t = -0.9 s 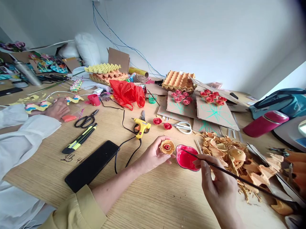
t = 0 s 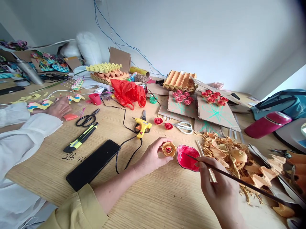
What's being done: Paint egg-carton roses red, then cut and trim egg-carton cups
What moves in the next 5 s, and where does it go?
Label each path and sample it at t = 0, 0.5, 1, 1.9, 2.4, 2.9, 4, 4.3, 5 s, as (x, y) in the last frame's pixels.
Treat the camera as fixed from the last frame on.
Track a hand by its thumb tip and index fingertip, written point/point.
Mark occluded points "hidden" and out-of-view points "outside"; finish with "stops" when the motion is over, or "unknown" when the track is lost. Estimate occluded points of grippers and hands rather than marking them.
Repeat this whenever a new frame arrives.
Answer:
orange egg-carton rose with red center: (169, 149) (171, 153) (172, 154) (168, 152) (169, 151) (170, 151) (173, 154) stops
long dark paintbrush: (237, 179) (227, 189) (221, 193) (202, 192) (218, 192) (235, 186) (216, 191) (206, 192) (230, 193)
left hand: (173, 159)/(172, 144) (176, 162)/(176, 147) (176, 163)/(178, 147) (173, 157)/(169, 146) (172, 157)/(172, 147) (171, 158)/(174, 145) (173, 160)/(180, 149) (172, 159)/(179, 148) (174, 160)/(180, 150)
right hand: (201, 165)/(197, 163) (197, 173)/(192, 167) (195, 177)/(188, 172) (187, 181)/(183, 174) (194, 177)/(191, 170) (201, 168)/(198, 164) (194, 176)/(186, 170) (191, 179)/(183, 174) (199, 177)/(193, 172)

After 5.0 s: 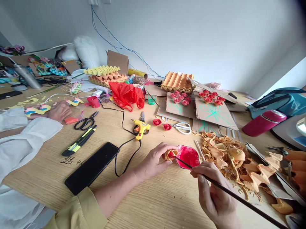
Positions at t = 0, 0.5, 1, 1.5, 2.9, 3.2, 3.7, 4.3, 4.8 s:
long dark paintbrush: (227, 191) (225, 189) (227, 189) (232, 188) (229, 187) (214, 188) (222, 186) (235, 187) (231, 190)
left hand: (173, 160)/(178, 151) (173, 161)/(178, 152) (175, 161)/(178, 151) (176, 160)/(177, 150) (173, 158)/(175, 146) (174, 160)/(174, 147) (179, 160)/(175, 153) (180, 162)/(177, 156) (178, 163)/(177, 157)

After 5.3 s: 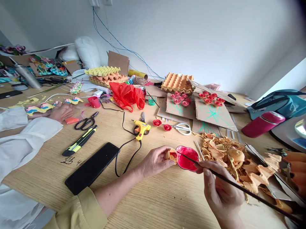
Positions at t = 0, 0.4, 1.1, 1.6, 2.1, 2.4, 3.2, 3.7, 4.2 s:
orange egg-carton rose with red center: (172, 156) (169, 151) (169, 151) (171, 155) (172, 157) (171, 156) (166, 149) (168, 153) (170, 156)
long dark paintbrush: (235, 185) (218, 160) (235, 171) (229, 182) (222, 189) (225, 190) (213, 165) (229, 183) (224, 190)
left hand: (180, 163)/(176, 156) (177, 161)/(170, 146) (176, 159)/(171, 145) (178, 162)/(178, 151) (179, 165)/(179, 152) (179, 165)/(176, 150) (170, 157)/(169, 141) (171, 162)/(171, 147) (174, 165)/(174, 150)
right hand: (203, 170)/(199, 166) (199, 160)/(197, 163) (204, 162)/(202, 162) (199, 170)/(195, 165) (196, 174)/(190, 170) (195, 173)/(190, 169) (195, 162)/(191, 161) (203, 169)/(199, 164) (193, 172)/(187, 167)

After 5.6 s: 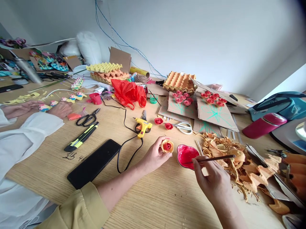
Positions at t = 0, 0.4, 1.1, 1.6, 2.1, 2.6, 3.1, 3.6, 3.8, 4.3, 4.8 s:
orange egg-carton rose with red center: (167, 146) (169, 150) (169, 152) (169, 151) (168, 149) (167, 148) (168, 149) (169, 151) (170, 152) stops
long dark paintbrush: (210, 159) (226, 187) (208, 189) (201, 191) (205, 190) (223, 174) (210, 167) (239, 182) (225, 190) (216, 192) (220, 193)
left hand: (171, 155)/(170, 140) (174, 158)/(172, 145) (176, 159)/(172, 147) (175, 159)/(170, 145) (176, 158)/(170, 144) (171, 156)/(172, 143) (171, 156)/(171, 144) (170, 156)/(173, 145) (170, 157)/(175, 147) (174, 160)/(180, 151) (172, 158)/(177, 149)
right hand: (195, 161)/(195, 164) (200, 171)/(196, 166) (189, 173)/(184, 167) (186, 175)/(182, 170) (190, 177)/(185, 170) (199, 164)/(195, 161) (194, 162)/(190, 162) (208, 170)/(203, 165) (201, 177)/(194, 170) (194, 177)/(187, 172) (197, 176)/(190, 171)

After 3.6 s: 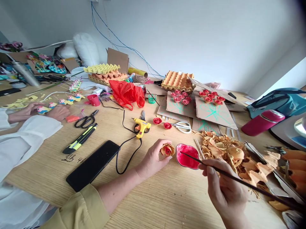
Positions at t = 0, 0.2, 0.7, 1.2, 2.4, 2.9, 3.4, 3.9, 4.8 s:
long dark paintbrush: (237, 179) (223, 188) (214, 191) (218, 190) (200, 190) (197, 191) (196, 192) (199, 191) (215, 154)
left hand: (169, 156)/(171, 145) (169, 156)/(174, 146) (173, 159)/(178, 150) (171, 158)/(175, 148) (174, 158)/(173, 147) (174, 158)/(173, 146) (173, 158)/(172, 146) (172, 158)/(176, 148) (168, 154)/(169, 141)
right hand: (206, 168)/(202, 163) (199, 175)/(192, 169) (192, 176)/(185, 171) (195, 175)/(188, 170) (190, 180)/(184, 174) (186, 178)/(181, 173) (187, 181)/(182, 176) (187, 177)/(180, 171) (199, 154)/(198, 156)

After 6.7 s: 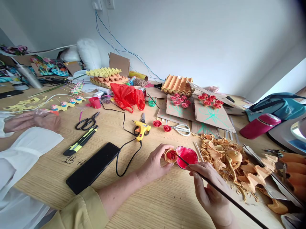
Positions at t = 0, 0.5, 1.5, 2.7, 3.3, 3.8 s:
long dark paintbrush: (220, 191) (218, 190) (214, 192) (235, 181) (234, 189) (236, 189)
right hand: (194, 173)/(189, 168) (195, 173)/(189, 168) (191, 173)/(185, 169) (200, 167)/(197, 164) (200, 170)/(195, 167) (200, 170)/(194, 168)

